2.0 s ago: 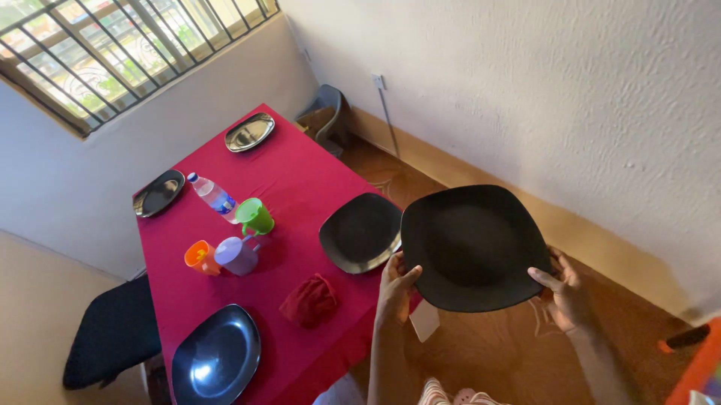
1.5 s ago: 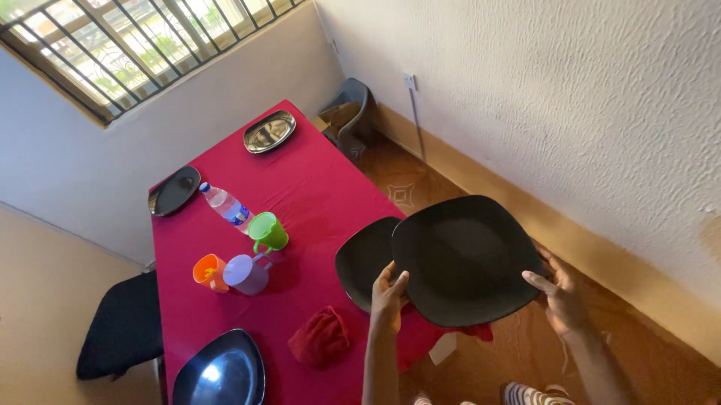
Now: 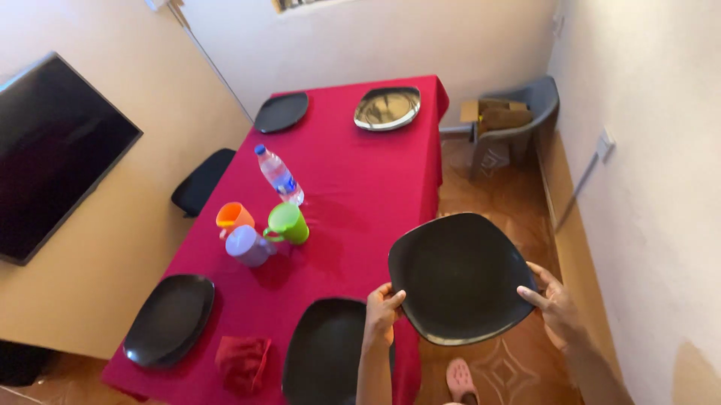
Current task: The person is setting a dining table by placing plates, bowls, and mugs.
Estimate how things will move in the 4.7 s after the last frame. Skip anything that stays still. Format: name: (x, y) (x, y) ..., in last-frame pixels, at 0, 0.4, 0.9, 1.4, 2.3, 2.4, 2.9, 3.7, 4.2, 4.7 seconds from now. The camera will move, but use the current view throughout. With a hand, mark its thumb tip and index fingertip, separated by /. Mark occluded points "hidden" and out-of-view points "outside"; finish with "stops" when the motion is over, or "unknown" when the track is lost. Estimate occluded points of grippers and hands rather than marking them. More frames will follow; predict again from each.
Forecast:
black square plate: (461, 278) (429, 213) (391, 191) (372, 175) (359, 174) (359, 175) (358, 176) (359, 176) (359, 172) (356, 166)
left hand: (403, 291)/(405, 284) (381, 234)/(382, 229) (357, 220)/(357, 217) (353, 207)/(349, 206) (346, 212)/(343, 210) (346, 211)/(345, 209) (345, 211)/(340, 209) (346, 209)/(341, 208) (353, 192)/(330, 192) (374, 179)/(346, 190)
right hand: (519, 289)/(519, 265) (476, 217)/(475, 198) (430, 183)/(424, 169) (400, 160)/(392, 151) (382, 157)/(371, 149) (383, 158)/(372, 149) (381, 160)/(371, 151) (382, 161)/(372, 154) (381, 161)/(373, 153) (374, 163)/(357, 144)

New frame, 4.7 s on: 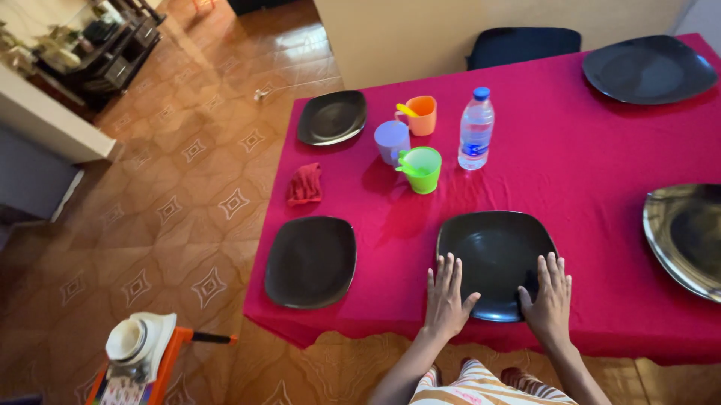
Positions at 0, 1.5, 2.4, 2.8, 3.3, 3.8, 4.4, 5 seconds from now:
left hand: (481, 294)/(455, 259) (264, 302)/(232, 295) outside (47, 397)/outside (24, 387)/outside outside outside outside
right hand: (521, 289)/(543, 256) (304, 266)/(299, 234) (136, 341)/(116, 315) (98, 317)/(85, 290) (70, 314)/(53, 295) (17, 316)/outside outside outside

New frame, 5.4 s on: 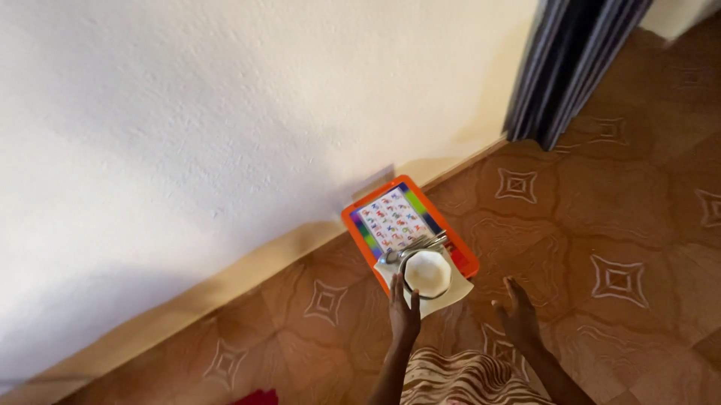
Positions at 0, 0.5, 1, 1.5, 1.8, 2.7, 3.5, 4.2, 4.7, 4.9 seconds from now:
white octagonal bowl: (427, 273) (427, 273) (422, 277) (423, 278) (422, 281) (384, 319) outside outside outside outside
left hand: (416, 289)/(399, 273) (403, 279)/(396, 273) (409, 280)/(398, 270) (407, 277)/(400, 268) (406, 285)/(400, 275) (366, 339)/(359, 323) outside outside outside outside
right hand: (495, 301)/(507, 277) (449, 274)/(455, 257) (440, 276)/(445, 264) (447, 275)/(446, 267) (447, 273)/(448, 268) (406, 300)/(405, 285) (343, 380)/(335, 359) outside outside outside

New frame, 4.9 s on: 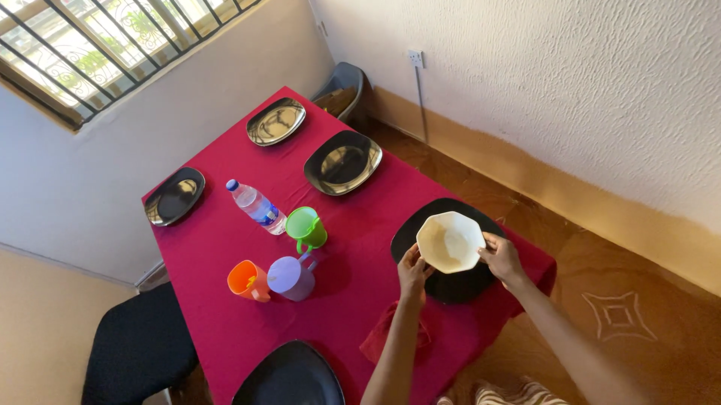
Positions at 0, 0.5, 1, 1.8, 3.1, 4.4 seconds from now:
left hand: (422, 256)/(421, 243) (415, 255)/(414, 243) (416, 256)/(415, 245) (513, 259)/(503, 239) outside outside
right hand: (477, 247)/(475, 232) (469, 246)/(469, 233) (468, 248)/(470, 234) (623, 279)/(623, 261) outside outside

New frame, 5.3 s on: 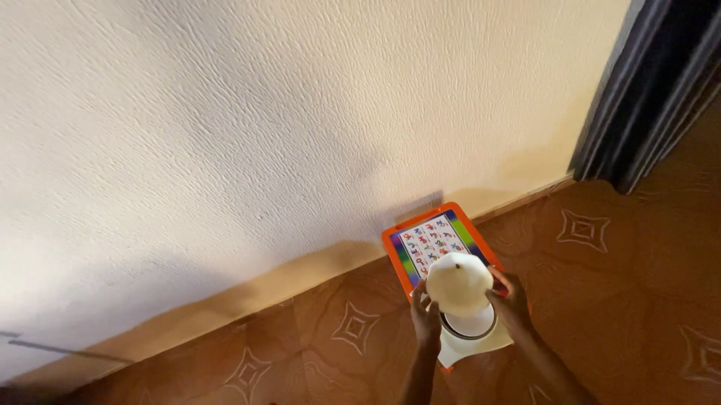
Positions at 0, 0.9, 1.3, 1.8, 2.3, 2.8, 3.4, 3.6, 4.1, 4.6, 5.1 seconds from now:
white octagonal bowl with dark spot: (460, 283) (453, 315) (410, 321) (297, 324) (194, 333) (107, 346) (69, 285) (65, 268) (16, 313) outside outside
left hand: (437, 301)/(423, 281) (427, 336)/(411, 305) (386, 344)/(367, 316) (292, 347)/(280, 321) (163, 359)/(164, 333) (72, 387)/(95, 358) (47, 320)/(49, 305) (46, 306)/(56, 294) outside outside outside
right hand: (486, 292)/(489, 268) (491, 329)/(493, 287) (454, 335)/(447, 291) (329, 334)/(325, 291) (249, 308)/(250, 290) (151, 329)/(156, 294) (100, 267)/(93, 251) (94, 248)/(85, 238) (46, 287)/(44, 284) outside outside

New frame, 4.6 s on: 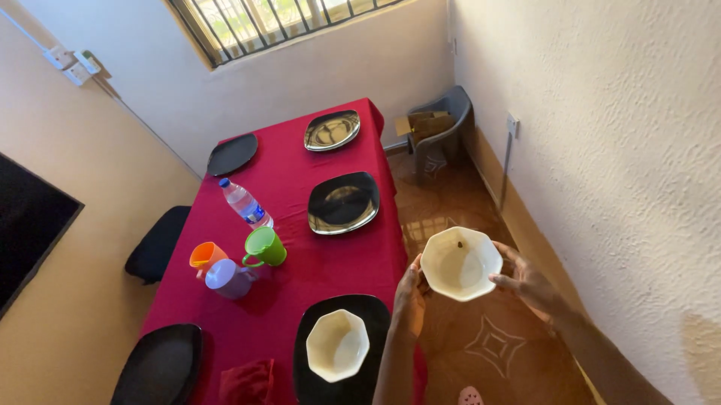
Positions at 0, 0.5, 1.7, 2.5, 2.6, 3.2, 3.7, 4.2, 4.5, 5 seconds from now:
white octagonal bowl with dark spot: (461, 263) (414, 202) (393, 129) (354, 152) (350, 157) (329, 168) stops
left hand: (412, 264)/(424, 252) (378, 212)/(382, 207) (372, 149)/(371, 151) (337, 173)/(335, 176) (333, 178)/(332, 183) (316, 185)/(316, 193) (315, 186)/(314, 195) (329, 181)/(312, 191) (343, 172)/(316, 174) (349, 171)/(320, 176)
right hand: (488, 279)/(491, 246) (437, 212)/(435, 190) (408, 132)/(397, 126) (368, 151)/(358, 146) (365, 155)/(353, 148) (347, 165)/(335, 159) (345, 166)/(333, 159) (346, 168)/(337, 160) (341, 163)/(332, 155) (341, 162)/(327, 156)

